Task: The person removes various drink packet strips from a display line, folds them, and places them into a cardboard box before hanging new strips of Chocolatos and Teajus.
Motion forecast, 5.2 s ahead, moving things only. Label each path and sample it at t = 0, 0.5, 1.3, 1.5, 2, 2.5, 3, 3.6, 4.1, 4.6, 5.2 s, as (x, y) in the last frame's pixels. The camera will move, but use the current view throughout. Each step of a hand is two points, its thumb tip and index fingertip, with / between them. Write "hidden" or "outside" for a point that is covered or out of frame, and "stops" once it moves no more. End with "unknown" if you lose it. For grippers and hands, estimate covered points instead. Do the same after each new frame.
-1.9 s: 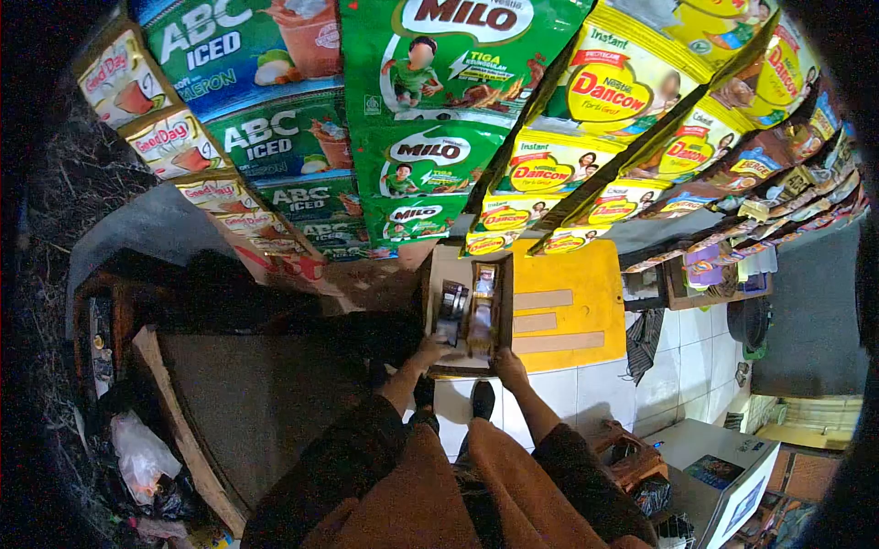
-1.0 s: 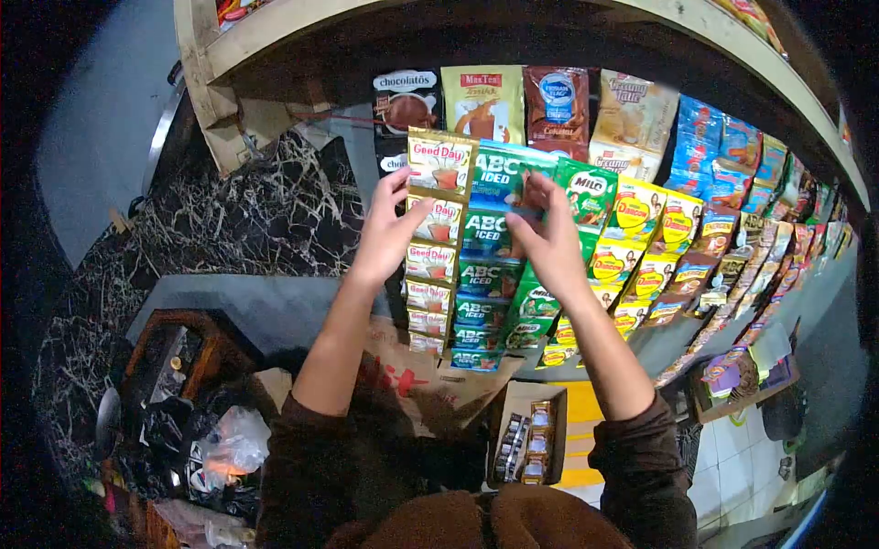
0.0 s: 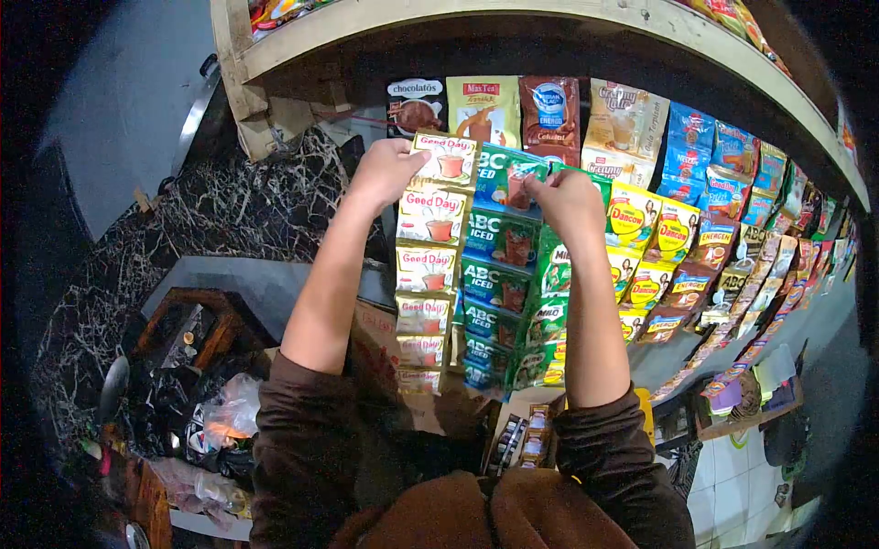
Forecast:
cream Good Day sachet strip: (429, 258) (433, 221) (396, 304) (387, 273) (396, 201) (418, 244) (404, 212) (508, 374) (552, 362) (518, 472) (512, 436)
teal ABC Iced sachet strip: (497, 261) (499, 222) (491, 301) (493, 290) (523, 181) (595, 291) (593, 282) (585, 382) (576, 356) (535, 425) (538, 437)
left hand: (428, 152)/(429, 156) (419, 100)/(435, 103) (385, 223)/(403, 219) (378, 160)/(394, 145) (337, 58)/(352, 36) (357, 67)/(367, 42) (268, 107)/(288, 44) (511, 345)/(506, 323) (549, 354)/(546, 345) (514, 474)/(508, 469) (519, 421)/(508, 407)
right hand: (532, 181)/(550, 197) (514, 116)/(510, 119) (506, 244)/(498, 235) (510, 188)/(508, 173) (589, 42)/(594, 11) (660, 175)/(676, 146) (654, 239)/(666, 217) (598, 334)/(610, 332) (599, 327)/(603, 325) (556, 453)/(552, 450) (553, 408)/(554, 406)

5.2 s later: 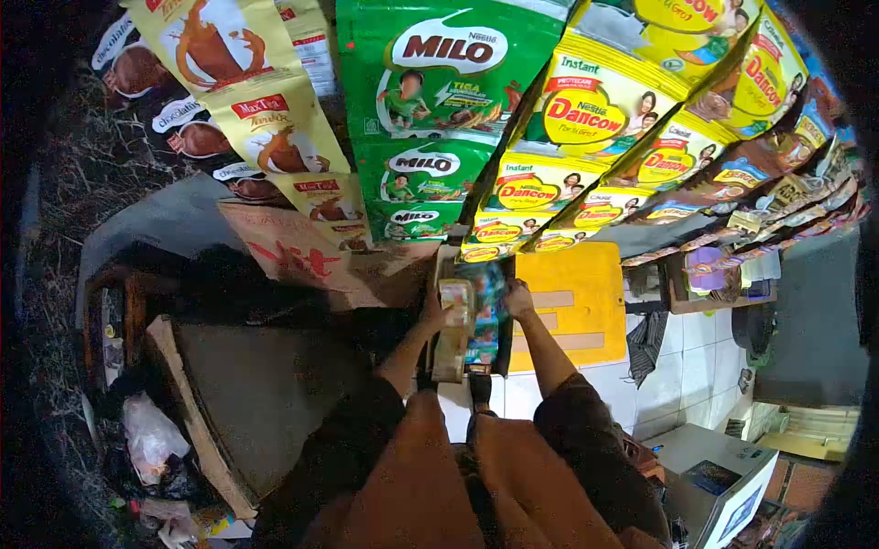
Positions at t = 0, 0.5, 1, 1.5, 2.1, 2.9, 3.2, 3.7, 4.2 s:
cream Good Day sachet strip: (450, 327) (451, 352) stops
green Milo sachet strip: (437, 124) (437, 124) (437, 124) (441, 62) (395, 73) (375, 110) (432, 133) outside (230, 24)
yellow Dancow sachet strip: (563, 137) (563, 137) (563, 137) (556, 106) (633, 118) (636, 225) (583, 219) (658, 47) hidden
left hand: (456, 305)/(441, 285) (417, 316)/(410, 297) unknown
right hand: (499, 289)/(500, 283) (476, 333)/(470, 315) (600, 49)/outside (668, 58)/(747, 65) unknown

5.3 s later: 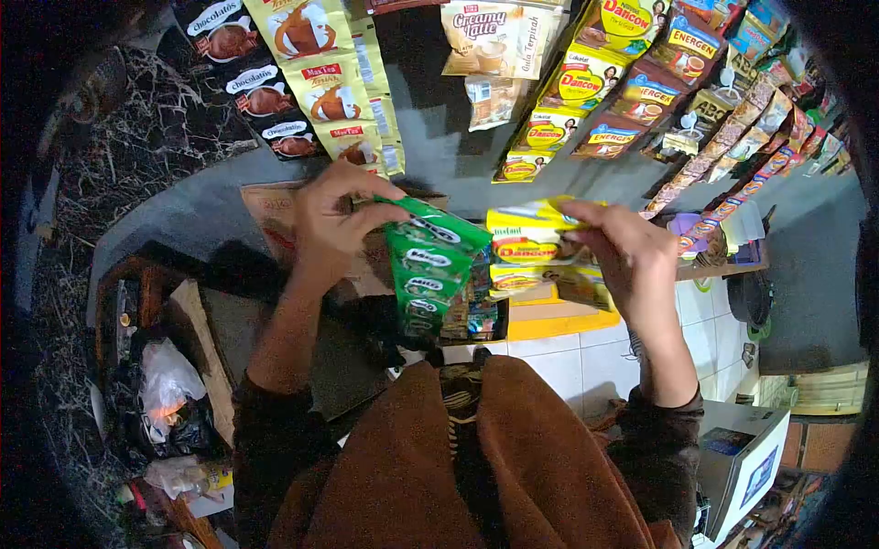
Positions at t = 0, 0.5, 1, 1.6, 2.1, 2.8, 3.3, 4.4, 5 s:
green Milo sachet strip: (429, 264) (461, 229) (456, 271) (462, 232) (449, 273) (454, 272) (466, 297) stops
yellow Dancow sachet strip: (538, 251) (496, 219) (482, 243) (468, 185) (470, 272) (481, 259) (496, 286) stops
yellow Dancow chocolate sachet strip: (580, 82) (580, 82) (580, 82) (580, 82) (580, 82) (580, 82) (580, 82) (622, 108) (631, 83)
left hand: (398, 211)/(390, 194) (448, 210)/(444, 205) (445, 256)/(443, 254) (456, 208)/(448, 206) (450, 316)/(447, 314) (453, 268)/(447, 253) (623, 92)/(602, 29) (636, 41)/(612, 14) (663, 43)/outside
right hand: (589, 235)/(575, 206) (533, 172)/(529, 165) (505, 220)/(502, 216) (496, 153)/(494, 149) (498, 304)/(495, 302) (489, 283)/(484, 261) (720, 91)/(726, 78) (709, 69)/(704, 81) (705, 74)/(705, 85)

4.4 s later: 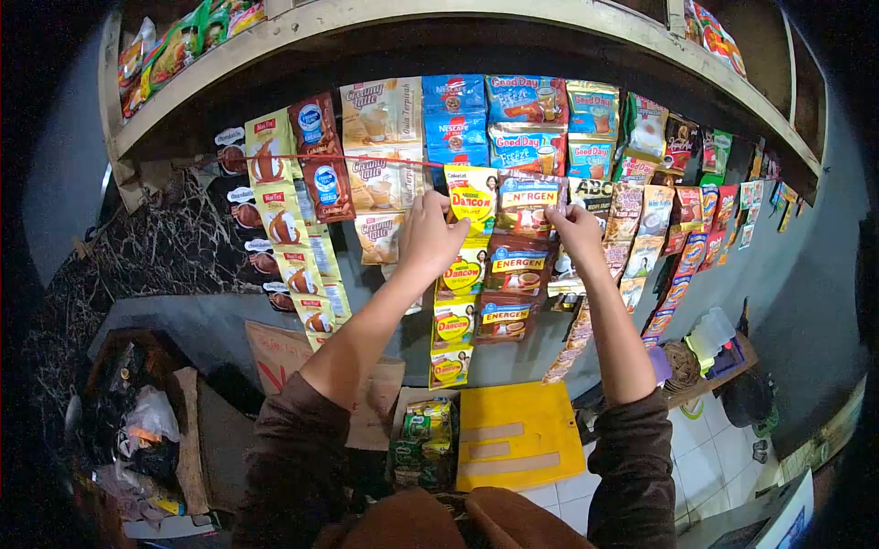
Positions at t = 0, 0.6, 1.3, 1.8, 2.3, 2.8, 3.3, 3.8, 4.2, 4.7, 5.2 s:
yellow Dancow chocolate sachet strip: (461, 272) (458, 252) (449, 270) (392, 159) (319, 152) (225, 160) (99, 222) (222, 300) (350, 378) (375, 353) (389, 377)
brown Energen sachet strip: (519, 258) (519, 247) (540, 233) (517, 162) (521, 137) (502, 165) (453, 204) (396, 330) (414, 398) (434, 365) (442, 398)
left hand: (459, 219)/(442, 205) (478, 212)/(442, 174) (453, 145)/(455, 151) (363, 44)/(372, 40) (242, 53)/(249, 51) (120, 52)/(124, 34) unknown
right hand: (549, 210)/(558, 221) (547, 215)/(558, 224) (556, 144)/(554, 146) (560, 79)/(557, 80) (607, 26)/(607, 24) (579, 22)/(594, 15) (486, 105)/(499, 102) (406, 293)/(412, 292) (416, 374)/(420, 372) (439, 364)/(441, 362) (444, 375)/(445, 372)

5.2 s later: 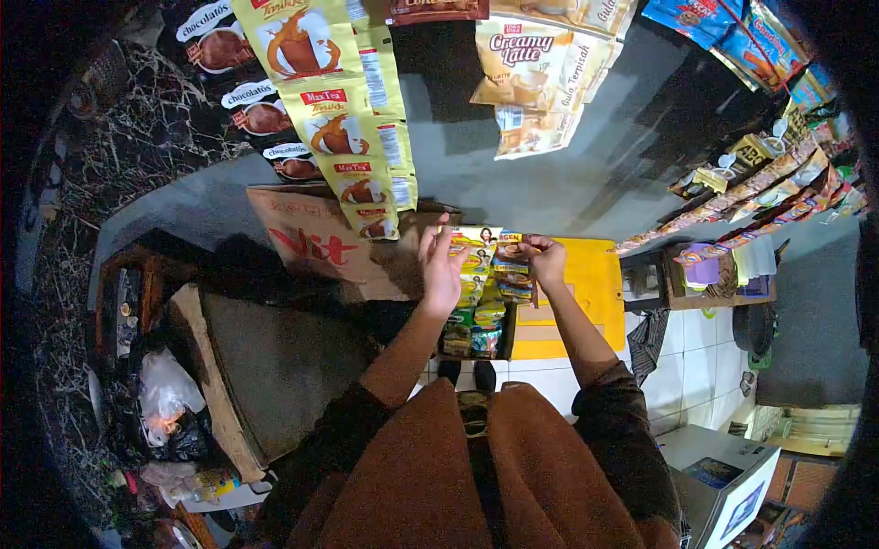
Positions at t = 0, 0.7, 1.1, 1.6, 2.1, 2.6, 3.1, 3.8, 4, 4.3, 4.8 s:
yellow Dancow chocolate sachet strip: (472, 261) (463, 291) (460, 304) (459, 296) (451, 306) stops
brown Energen sachet strip: (514, 268) (497, 294) stops
black Chocolatos sachet strip: (254, 104) (254, 104) (254, 104) (254, 104) (254, 104) (250, 53) (246, 51) (238, 23) (237, 34) (251, 52) (265, 29)
pale yellow MaxTea sachet strip: (334, 121) (334, 121) (334, 121) (334, 121) (334, 121) (321, 50) (328, 35) outside (346, 13) (375, 14) (334, 20)
left hand: (444, 230)/(447, 230) (428, 328)/(430, 319) (442, 293)/(440, 289) (463, 329)/(465, 312) (251, 168)/(261, 132) unknown
right hand: (524, 245)/(526, 241) (506, 323)/(506, 319) (512, 298)/(512, 293) (483, 353)/(487, 332) (480, 205)/(461, 155) unknown

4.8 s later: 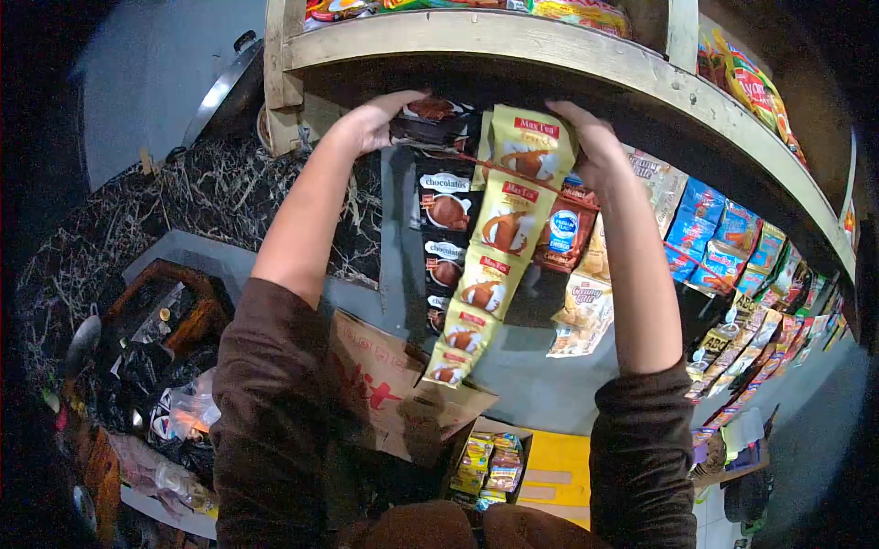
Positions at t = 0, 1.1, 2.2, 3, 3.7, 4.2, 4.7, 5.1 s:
black Chocolatos sachet strip: (445, 213) (432, 224) (430, 229) (432, 247) (436, 248) (455, 255) (453, 259) (443, 255)
pale yellow MaxTea sachet strip: (500, 240) (517, 240) (508, 250) (521, 236) (513, 261) (521, 257) (524, 270) (524, 271)
left hand: (415, 93)/(429, 103) (449, 95)/(454, 95) (431, 98)/(432, 112) (438, 94)/(429, 95) (460, 127)/(439, 112) (456, 132)/(448, 117) stops
right hand: (552, 109)/(544, 118) (546, 99)/(554, 102) (542, 109)/(530, 121) (551, 118)/(558, 112) (541, 126)/(543, 122) (556, 121)/(558, 113) (579, 116)/(566, 118) (566, 142)/(566, 136)

